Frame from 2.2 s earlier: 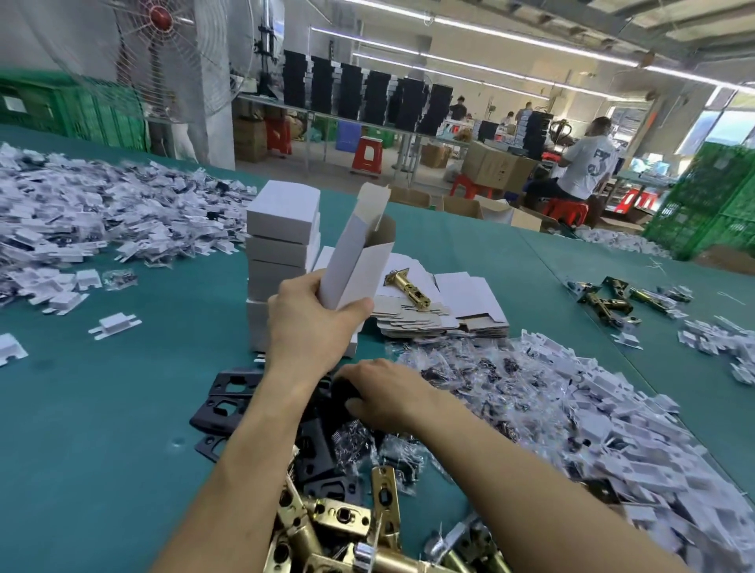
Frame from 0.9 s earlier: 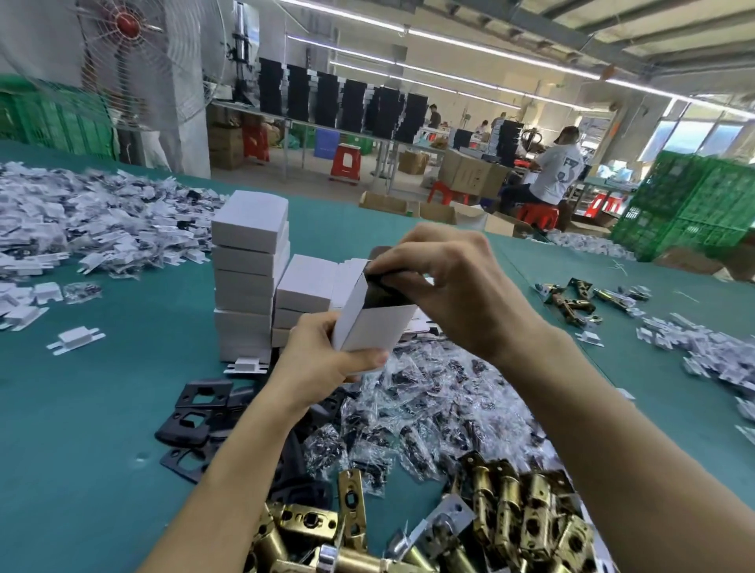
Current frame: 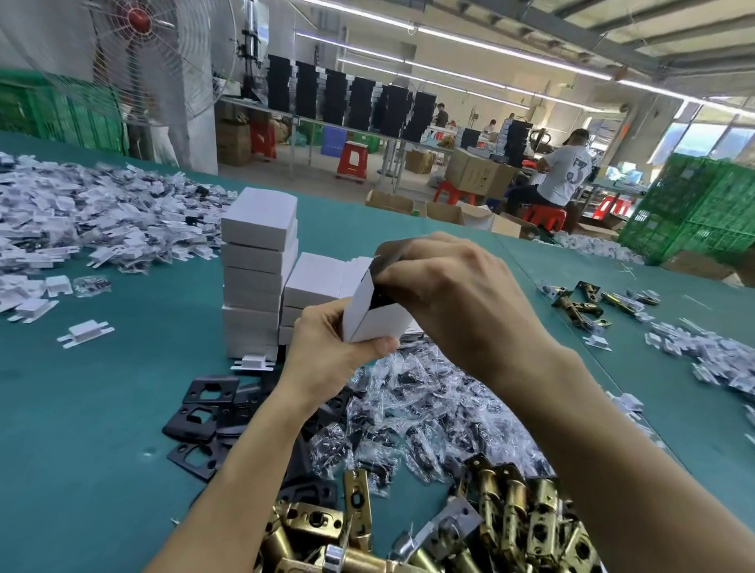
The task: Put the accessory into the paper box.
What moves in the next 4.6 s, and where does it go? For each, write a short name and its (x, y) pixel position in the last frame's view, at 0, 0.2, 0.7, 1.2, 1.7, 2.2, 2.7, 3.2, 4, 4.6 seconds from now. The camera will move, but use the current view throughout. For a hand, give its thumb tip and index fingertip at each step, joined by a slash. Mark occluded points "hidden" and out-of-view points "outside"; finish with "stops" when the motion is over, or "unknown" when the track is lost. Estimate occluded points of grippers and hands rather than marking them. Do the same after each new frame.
white paper box: (374, 311) (378, 315) (356, 284) (366, 301) (388, 318) (390, 321) (398, 323) (415, 354) (419, 407) (420, 410)
small clear bag of screws: hidden hidden hidden (414, 423) (414, 289) (404, 303) hidden hidden hidden hidden
left hand: (400, 344)/(388, 318) (401, 348)/(390, 322) (378, 321)/(358, 299) (378, 339)/(365, 306) (400, 365)/(393, 340) (407, 364)/(399, 336) (412, 369)/(403, 338) (427, 393)/(429, 356) (420, 394)/(425, 373) (422, 402)/(403, 356)
right hand: (388, 291)/(370, 285) (392, 278)/(373, 278) (453, 363)/(439, 359) (420, 441)/(409, 405) (416, 287)/(420, 262) (407, 296)/(397, 291) (443, 294)/(433, 277) (441, 356)/(446, 314) (444, 400)/(445, 381) (444, 376)/(440, 358)

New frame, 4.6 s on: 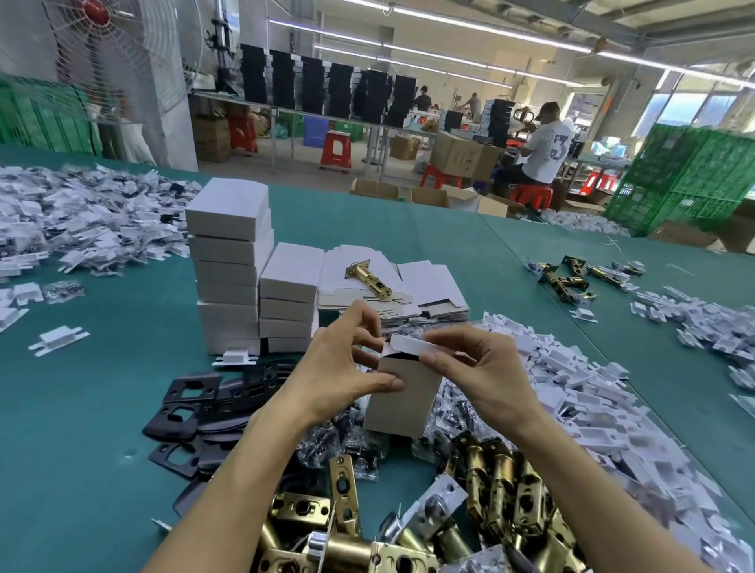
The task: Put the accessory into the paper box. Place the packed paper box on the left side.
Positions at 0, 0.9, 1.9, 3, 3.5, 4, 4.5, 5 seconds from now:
white paper box: (403, 392) (400, 392) (366, 286) (290, 252) stops
brass latch cylinder: (369, 279) (369, 279) hidden hidden (360, 272) (404, 270) stops
left hand: (405, 384)/(382, 339) (385, 347)/(393, 347) (341, 277)/(324, 282) (296, 287)/(307, 292) (358, 308)/(367, 292) (381, 291)/(364, 289) (382, 292)/(362, 296) (375, 287)/(360, 298)
right hand: (424, 356)/(420, 339) (427, 369)/(416, 352) (401, 274)/(400, 259) (317, 243)/(319, 271) (378, 297)/(363, 281) (424, 283)/(409, 278) (423, 287)/(409, 280) (426, 292)/(411, 281)

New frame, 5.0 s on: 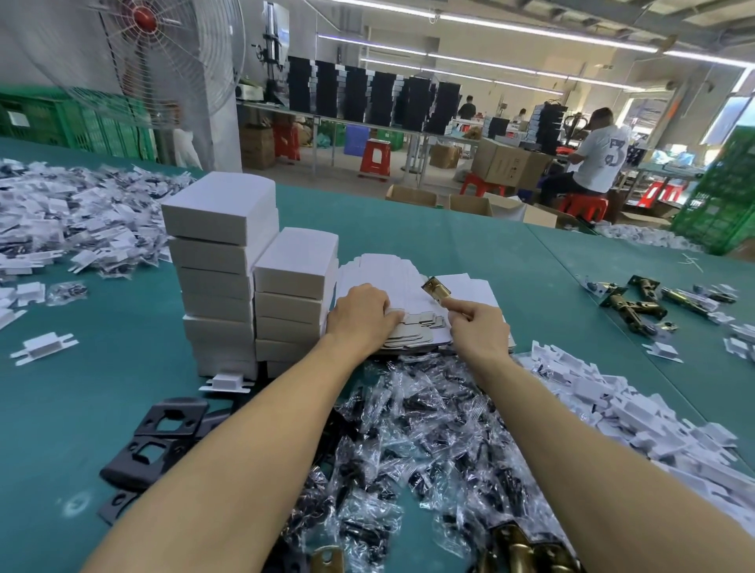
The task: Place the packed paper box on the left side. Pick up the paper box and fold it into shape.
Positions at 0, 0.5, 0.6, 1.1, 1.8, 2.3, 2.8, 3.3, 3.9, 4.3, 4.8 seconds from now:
brass latch cylinder: (439, 292) (438, 293) (439, 292) (417, 263) (431, 279) (433, 290) (435, 288) (448, 286) (436, 297) (427, 304) (411, 299)
white folding box blank: (380, 278) (380, 278) (376, 278) (366, 272) (374, 278) (379, 282) (382, 277) (403, 279) (487, 253) (405, 242) (467, 232)
left hand: (400, 304)/(383, 317) (375, 307)/(384, 301) (388, 301)/(388, 295) (374, 294)/(378, 297) (386, 311)/(395, 303) (392, 315)/(395, 312) (395, 324)/(384, 303) (384, 316)/(364, 303) (383, 321)/(393, 302) (394, 321)/(399, 319) (382, 299)/(397, 299)
right hand: (462, 314)/(444, 299) (461, 314)/(443, 301) (461, 312)/(445, 299) (438, 283)/(423, 270) (450, 300)/(433, 283) (401, 313)/(413, 315) (404, 309)/(420, 309) (424, 306)/(433, 315) (480, 281)/(482, 287) (415, 282)/(418, 296) (449, 281)/(448, 292)

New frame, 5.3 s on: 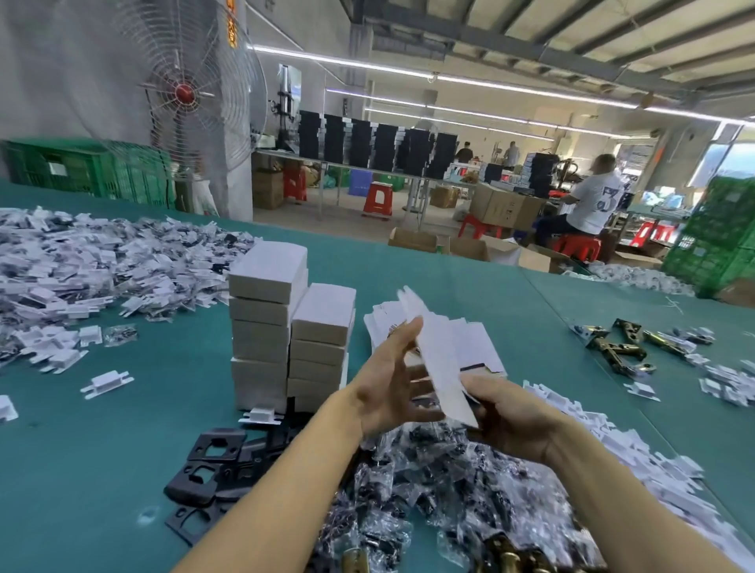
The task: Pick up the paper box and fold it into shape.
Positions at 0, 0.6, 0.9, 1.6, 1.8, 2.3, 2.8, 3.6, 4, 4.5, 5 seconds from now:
brass latch cylinder: (406, 348) (388, 365) (371, 380) stops
white folding box blank: (439, 358) (408, 369) (428, 397) (417, 398) (423, 387) (416, 390) (415, 398) (410, 402) (409, 413) (408, 417) (408, 421)
left hand: (427, 320)/(452, 347) (460, 433)/(380, 311) (454, 468)/(395, 336) (426, 456)/(391, 342) (422, 454)/(398, 348) (444, 432)/(379, 336) (432, 447)/(380, 343) (438, 442)/(392, 398) (437, 451)/(401, 378) (438, 458)/(405, 361) (432, 463)/(415, 362)
right hand: (453, 377)/(455, 394) (440, 344)/(436, 314) (438, 369)/(436, 356) (417, 415)/(429, 394) (398, 424)/(411, 417) (419, 406)/(434, 371) (401, 420)/(409, 409) (412, 421)/(406, 427) (447, 396)/(460, 382) (426, 411)/(425, 390) (430, 413)/(425, 398)

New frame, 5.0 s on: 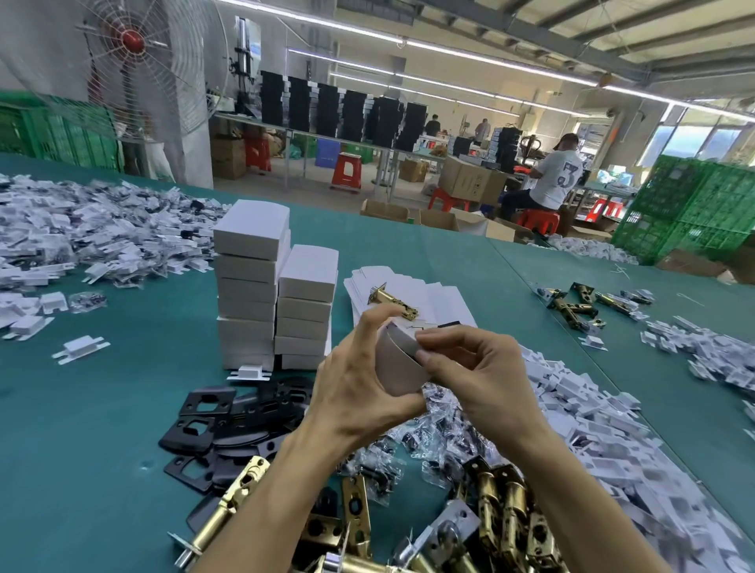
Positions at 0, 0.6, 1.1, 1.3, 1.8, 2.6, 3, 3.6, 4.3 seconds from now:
white folding box blank: (399, 362) (395, 372) (392, 372) (392, 379) (390, 385) (387, 383) (403, 375) (416, 370) (414, 367)
left hand: (421, 396)/(405, 308) (428, 386)/(401, 322) (439, 371)/(393, 316) (445, 372)/(405, 310) (434, 369)/(410, 318) (435, 369)/(411, 324) (427, 404)/(415, 325) (459, 404)/(424, 324) (444, 397)/(420, 316)
right hand: (417, 354)/(415, 340) (423, 358)/(423, 343) (422, 346)/(422, 333) (428, 339)/(429, 333) (430, 345)/(422, 332) (432, 350)/(427, 340) (425, 374)/(420, 356) (444, 370)/(423, 325) (423, 363)/(421, 318)

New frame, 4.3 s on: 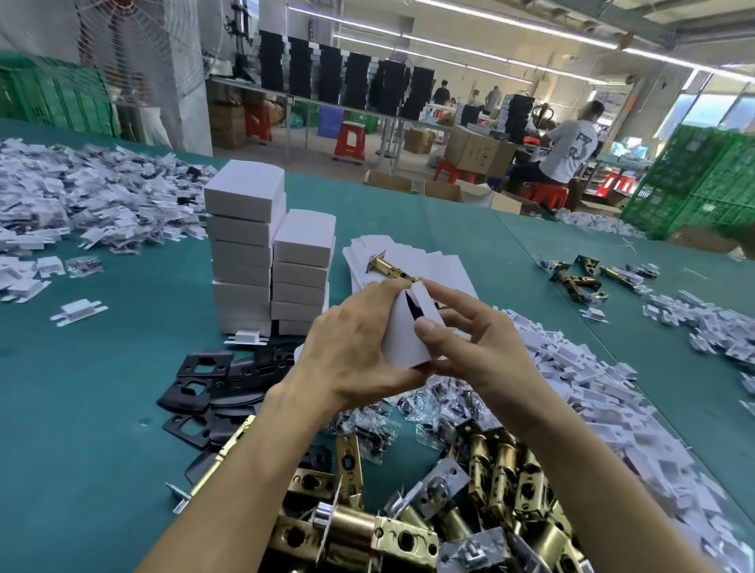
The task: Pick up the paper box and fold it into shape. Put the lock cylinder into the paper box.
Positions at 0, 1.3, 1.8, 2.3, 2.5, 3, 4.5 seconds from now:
white folding box blank: (408, 330) (403, 316) (400, 314) (403, 319) (418, 289) (376, 291) (377, 257)
left hand: (438, 360)/(416, 280) (439, 344)/(399, 284) (436, 336)/(400, 254) (440, 342)/(404, 277) (426, 287)/(375, 256) (386, 277)/(417, 290) (398, 304)/(383, 270)
right hand: (417, 324)/(416, 279) (439, 322)/(428, 309) (410, 343)/(415, 312) (415, 325)/(409, 297) (447, 307)/(468, 264) (380, 345)/(371, 309) (471, 411)/(464, 408)

